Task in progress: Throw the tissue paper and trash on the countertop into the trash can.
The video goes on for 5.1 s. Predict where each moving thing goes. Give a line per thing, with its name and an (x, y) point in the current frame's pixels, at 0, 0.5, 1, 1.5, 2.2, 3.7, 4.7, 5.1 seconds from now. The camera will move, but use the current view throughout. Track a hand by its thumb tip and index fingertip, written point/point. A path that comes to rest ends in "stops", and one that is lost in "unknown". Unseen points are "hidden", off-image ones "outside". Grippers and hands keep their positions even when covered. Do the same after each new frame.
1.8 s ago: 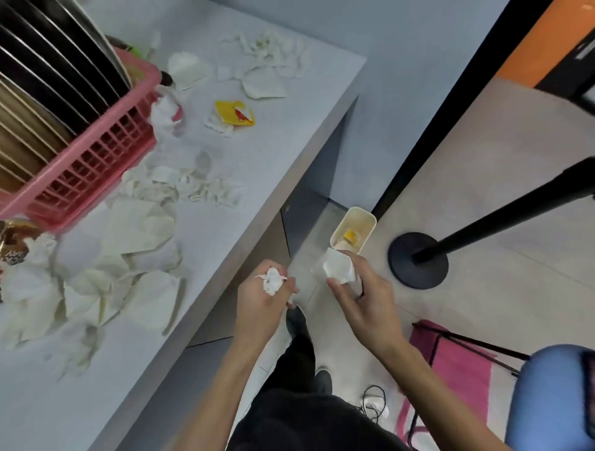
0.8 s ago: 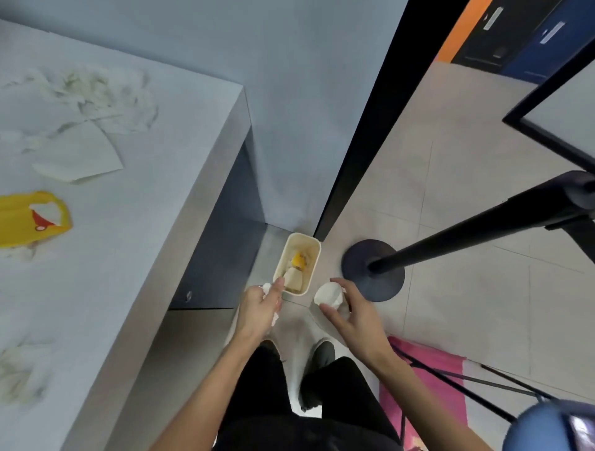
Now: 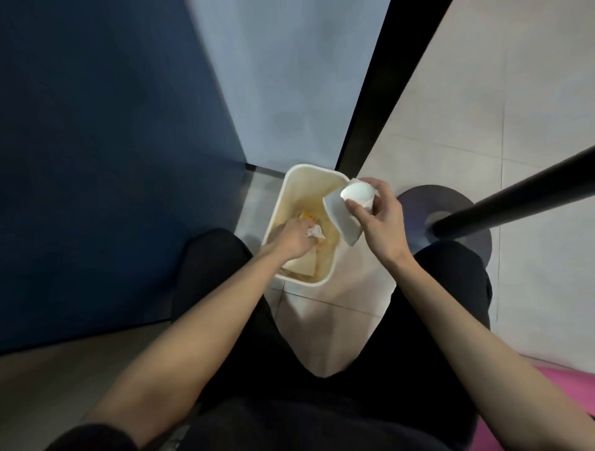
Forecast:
crumpled white tissue: (315, 232) (307, 247) (299, 262) (299, 262) (299, 262) hidden hidden hidden
crushed white paper cup: (350, 207) (347, 213) (323, 217) (305, 230) stops
left hand: (315, 236)/(315, 230) (322, 254)/(315, 244) (269, 235)/(275, 223) (267, 235)/(275, 218) (278, 239)/(277, 209) unknown
right hand: (349, 203)/(359, 187) (345, 215)/(357, 195) (318, 223)/(320, 205) (312, 234)/(305, 221) (341, 243)/(347, 211) unknown

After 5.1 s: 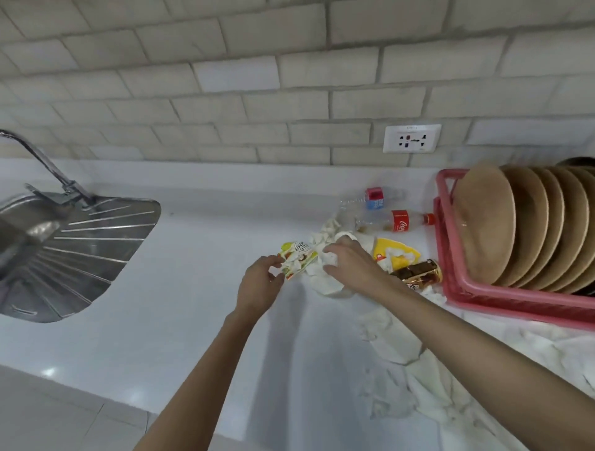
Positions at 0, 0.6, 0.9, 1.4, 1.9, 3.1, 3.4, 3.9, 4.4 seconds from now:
small white tissue scrap: (289, 265) (299, 262) (317, 245) (323, 248) (288, 254) outside outside outside outside
small white tissue wad: (327, 259) (321, 244) (338, 232) (360, 245) hidden outside outside outside outside
left hand: (281, 274)/(283, 261) (295, 259)/(297, 251) (313, 242)/(312, 238) (315, 246)/(319, 242) (289, 252)/(291, 255) outside outside outside outside
right hand: (325, 264)/(325, 249) (324, 244)/(321, 241) (350, 229)/(351, 237) (350, 249)/(356, 256) (322, 237)/(339, 261) outside outside outside outside

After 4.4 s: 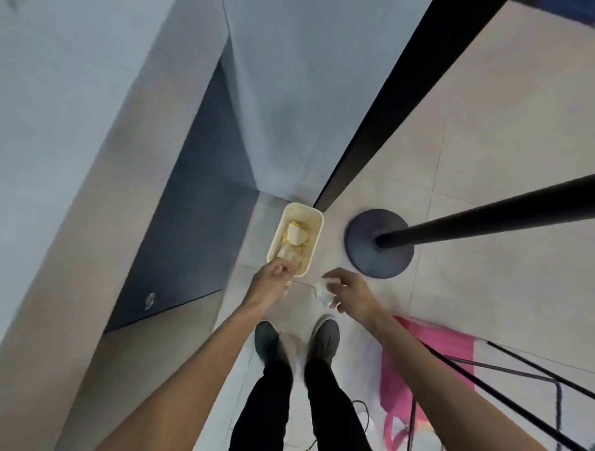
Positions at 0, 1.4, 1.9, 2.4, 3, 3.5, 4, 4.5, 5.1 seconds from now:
small white tissue scrap: (281, 265) (290, 254) (290, 254) (290, 254) (290, 254) hidden hidden hidden hidden
small white tissue wad: (325, 291) (306, 220) (304, 230) (304, 230) (304, 230) hidden hidden hidden hidden
left hand: (288, 274)/(295, 275) (286, 232)/(283, 222) (281, 219)/(282, 216) (296, 223)/(298, 226) (288, 313)/(294, 309) (261, 399)/(271, 388) outside unknown
right hand: (331, 290)/(323, 286) (307, 226)/(301, 218) (310, 220)/(308, 214) (306, 228)/(306, 230) (321, 310)/(316, 310) (335, 384)/(325, 385) outside unknown

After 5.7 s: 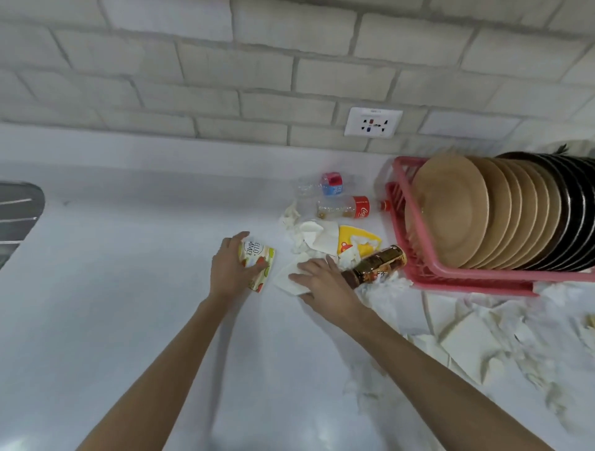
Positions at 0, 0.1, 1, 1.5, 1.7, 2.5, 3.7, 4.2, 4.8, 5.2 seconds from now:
flattened fruit-print paper cup: (257, 262) (257, 269) (253, 272) (475, 441) outside outside outside outside outside outside
flattened white paper cup: (293, 276) (293, 275) (304, 270) outside outside outside outside outside outside outside
left hand: (265, 264)/(249, 238) (266, 270)/(253, 248) (247, 272)/(247, 255) outside/(521, 443) outside outside outside outside outside outside
right hand: (303, 293)/(293, 273) (306, 294)/(294, 277) (325, 290)/(310, 273) outside outside outside outside outside outside outside

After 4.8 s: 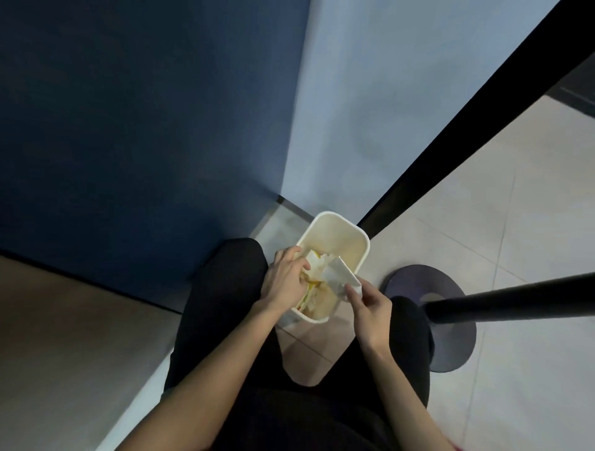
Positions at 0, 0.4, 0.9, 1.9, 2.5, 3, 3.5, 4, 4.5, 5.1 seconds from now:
small cream trash can: (327, 266) (326, 265) (333, 259) (315, 257) stops
flattened white paper cup: (339, 277) (312, 265) stops
left hand: (299, 275)/(309, 266) (297, 257)/(299, 239) (308, 240)/(302, 242) (287, 233)/(286, 219) (316, 259)/(323, 263) outside unknown
right hand: (348, 287)/(344, 276) (344, 269)/(366, 247) (355, 270)/(359, 258) (343, 264)/(355, 254) (342, 274)/(339, 280) outside unknown

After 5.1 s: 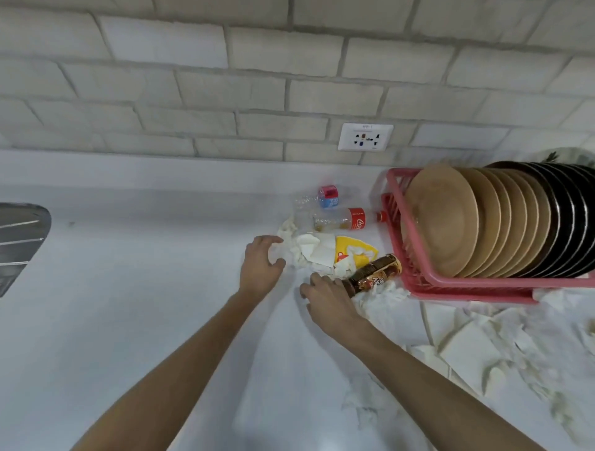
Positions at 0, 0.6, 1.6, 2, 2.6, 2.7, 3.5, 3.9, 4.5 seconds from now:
twisted white tissue scrap: (287, 229) (287, 229) (295, 246) (275, 283) (409, 370) (460, 399) outside outside outside
balled-up white tissue: (316, 279) (305, 304) (304, 305) (313, 312) (469, 410) outside outside outside outside
crushed white paper cup: (316, 247) (316, 263) (322, 263) (322, 263) (322, 263) (322, 263) hidden hidden hidden
left hand: (278, 262)/(280, 246) (290, 283)/(292, 272) (291, 250)/(294, 241) (269, 285)/(277, 291) (426, 370)/(437, 370) (487, 406)/(501, 412) outside outside outside
right hand: (315, 296)/(306, 288) (308, 303)/(299, 299) (306, 301)/(301, 297) (306, 319)/(304, 308) (461, 417)/(465, 393) outside/(531, 441) outside outside outside

